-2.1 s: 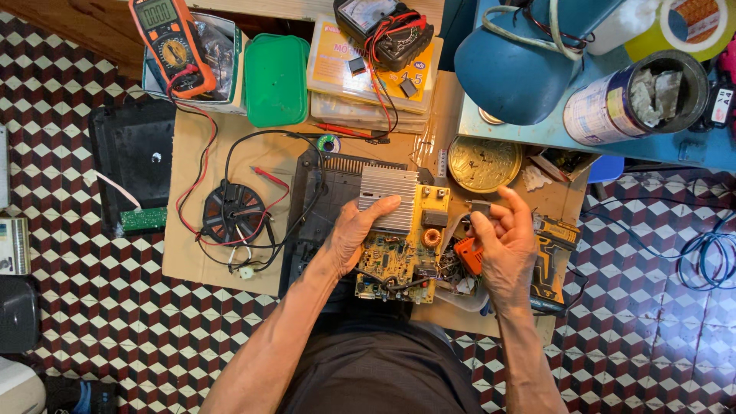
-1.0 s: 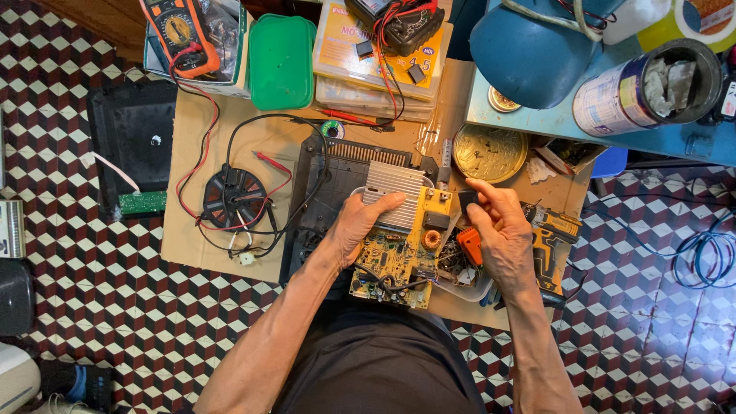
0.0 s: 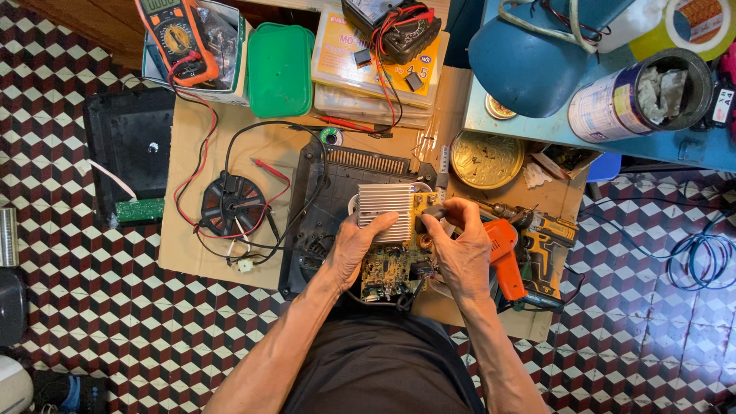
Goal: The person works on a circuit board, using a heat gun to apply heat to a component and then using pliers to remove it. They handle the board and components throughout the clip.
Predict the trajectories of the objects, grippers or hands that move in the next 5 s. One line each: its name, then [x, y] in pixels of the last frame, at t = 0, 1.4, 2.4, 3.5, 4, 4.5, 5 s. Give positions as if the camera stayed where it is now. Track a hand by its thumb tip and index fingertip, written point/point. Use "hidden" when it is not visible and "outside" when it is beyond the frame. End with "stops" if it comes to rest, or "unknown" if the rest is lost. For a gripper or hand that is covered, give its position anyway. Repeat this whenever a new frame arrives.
yellow circuit board with heatsink: [394, 239] [384, 237] [374, 239] [417, 208] [438, 182] [440, 183] [445, 185]
black rectangular capacitor: [434, 212] [423, 218] [406, 204] [452, 172] [478, 134] [480, 132] [487, 139]
left hand: [390, 217]/[393, 204] [376, 241]/[389, 228] [353, 214]/[365, 209] [425, 181]/[418, 149] [465, 138]/[468, 121] [465, 139]/[470, 122] [473, 145]/[479, 125]
right hand: [425, 220]/[444, 206] [411, 230]/[436, 216] [406, 217]/[419, 197] [461, 186]/[443, 184] [478, 159]/[460, 159] [477, 161]/[460, 161] [484, 165]/[469, 160]

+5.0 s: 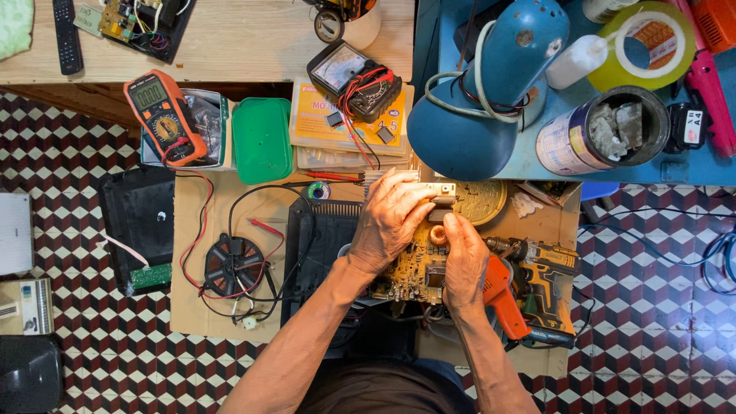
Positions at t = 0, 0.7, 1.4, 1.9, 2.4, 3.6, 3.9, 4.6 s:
yellow circuit board with heatsink: [414, 244] [415, 247] [404, 264] [396, 301] [382, 322] [380, 321] [386, 326] [392, 332]
black rectangular capacitor: [443, 200] [444, 207] [427, 223] [412, 261] [391, 281] [379, 281] [388, 290] [403, 308]
left hand: [432, 206]/[432, 188] [430, 215]/[433, 196] [416, 232]/[415, 214] [404, 270]/[400, 253] [383, 290]/[379, 276] [369, 293]/[366, 277] [379, 300]/[375, 285] [392, 318]/[391, 299]
right hand: [451, 219]/[439, 212] [451, 223]/[441, 216] [439, 239]/[429, 233] [426, 273]/[419, 264] [403, 298]/[409, 281] [388, 303]/[397, 287] [403, 301]/[403, 288] [418, 309]/[419, 292]

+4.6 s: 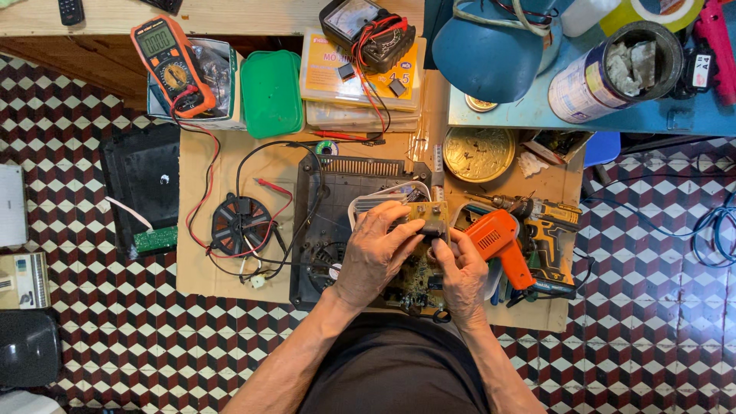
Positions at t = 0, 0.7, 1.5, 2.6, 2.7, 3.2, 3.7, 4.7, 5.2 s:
yellow circuit board with heatsink: [414, 260] [413, 256] [412, 260] [410, 244] [410, 244] [412, 241] [413, 230] [402, 225] [394, 228]
black rectangular capacitor: [429, 230] [419, 222] [420, 204] [350, 178] [351, 178] [358, 195] hidden hidden hidden
left hand: [417, 241]/[418, 220] [412, 232]/[410, 213] [416, 215]/[411, 198] [343, 186]/[339, 181] [341, 186]/[338, 174] [358, 197]/[358, 174] [361, 190]/[371, 171] [369, 171]/[369, 167] [359, 175]/[359, 167]
right hand: [438, 242]/[437, 228] [426, 240]/[434, 225] [439, 233]/[428, 227] [457, 228]/[442, 222] [457, 227]/[443, 220] [459, 225]/[444, 219] [462, 217]/[445, 210] [441, 216]/[427, 213] [444, 216]/[420, 218]

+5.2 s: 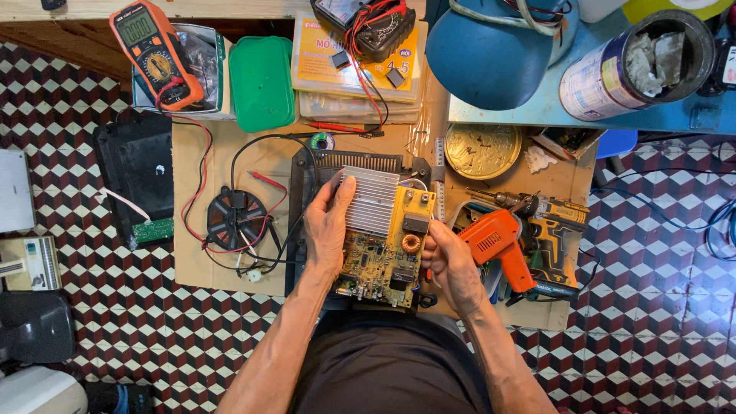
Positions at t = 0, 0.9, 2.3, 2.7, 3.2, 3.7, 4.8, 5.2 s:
yellow circuit board with heatsink: [384, 238] [354, 238] [358, 223] [353, 225] stops
crumpled white tissue: [541, 159] [541, 159] [446, 254] [444, 242] [414, 245] [418, 242] [415, 240] [383, 210]
left hand: [347, 183]/[350, 171] [358, 190]/[356, 178] [378, 176]/[356, 167] [374, 179]/[352, 170] stops
right hand: [438, 227]/[412, 226] [557, 182]/[556, 180] [443, 261]/[444, 254] [434, 242]/[438, 233] [408, 249]/[414, 240] [416, 250]/[417, 236] [412, 244]/[414, 236] [377, 224]/[378, 217]

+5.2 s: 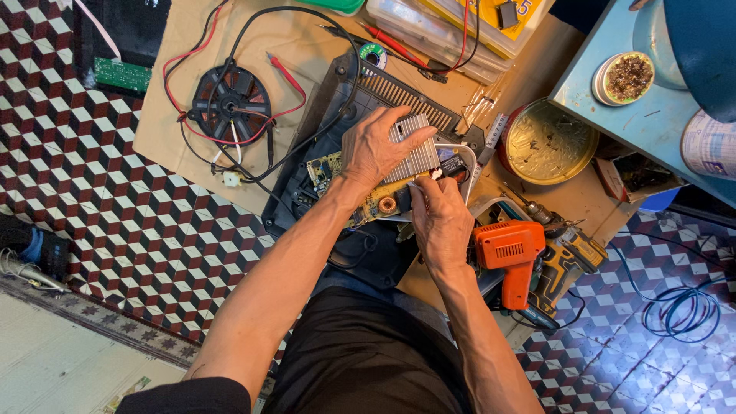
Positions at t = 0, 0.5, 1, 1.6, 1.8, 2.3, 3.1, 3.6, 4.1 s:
crumpled white tissue: [428, 177] [421, 185] [415, 194] [405, 184] [412, 197] [403, 186] [411, 199] [407, 188] [409, 187]
right hand: [413, 189]/[417, 182] [420, 206]/[420, 188] [413, 209]/[417, 199] [406, 196]/[410, 188] [411, 212]/[412, 202] [406, 199]/[407, 191] [409, 211]/[412, 209] [408, 199]/[409, 194] [408, 202]/[410, 197]

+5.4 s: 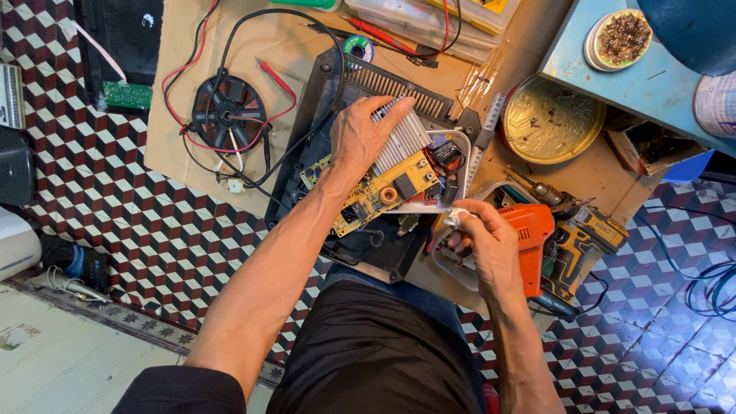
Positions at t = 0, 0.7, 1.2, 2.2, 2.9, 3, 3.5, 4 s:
black rectangular capacitor: hidden hidden hidden [415, 123] [501, 215] [497, 214] [575, 123] [600, 126]
crumpled white tissue: [457, 217] [463, 218] [511, 163] [498, 163] stops
black rectangular capacitor: hidden hidden hidden outside outside outside [581, 83] [631, 118]
left hand: [411, 106]/[391, 101] [403, 102]/[383, 98] [377, 89]/[376, 104] [405, 137]/[410, 102] outside outside [558, 108]/[555, 79] [578, 139]/[596, 99]
right hand: [462, 213]/[453, 206] [470, 211]/[464, 204] [503, 187]/[534, 159] [439, 140]/[429, 123] [506, 225]/[510, 209] [502, 220]/[511, 204] [592, 133]/[599, 107] [617, 128]/[612, 95]

